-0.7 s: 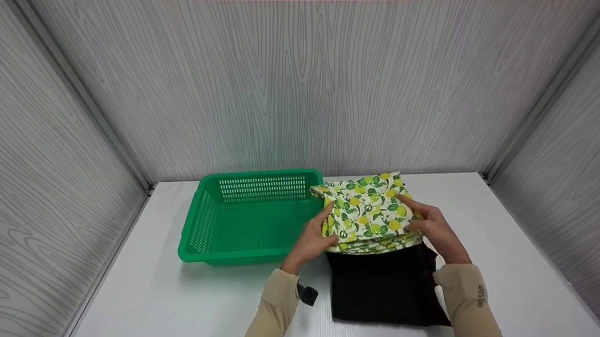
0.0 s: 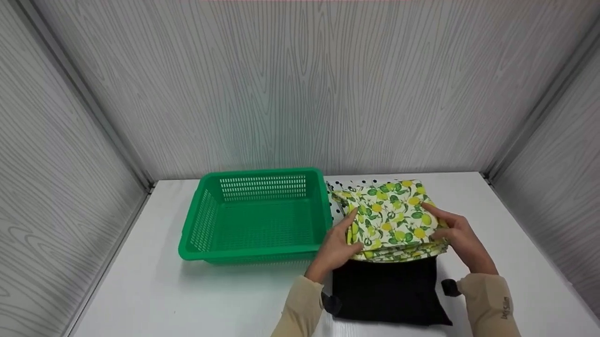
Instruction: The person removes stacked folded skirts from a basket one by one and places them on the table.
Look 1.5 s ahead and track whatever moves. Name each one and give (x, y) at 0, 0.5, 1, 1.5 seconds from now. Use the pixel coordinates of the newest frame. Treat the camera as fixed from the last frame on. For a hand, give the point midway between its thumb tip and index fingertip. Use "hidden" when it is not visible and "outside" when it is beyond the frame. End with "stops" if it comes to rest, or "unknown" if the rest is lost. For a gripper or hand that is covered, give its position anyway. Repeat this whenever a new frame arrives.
folded lemon-print skirt: (393, 220) (418, 226) (439, 231) hidden
left hand: (356, 219) (380, 227) (399, 232) unknown
right hand: (422, 215) (446, 223) (465, 227) unknown

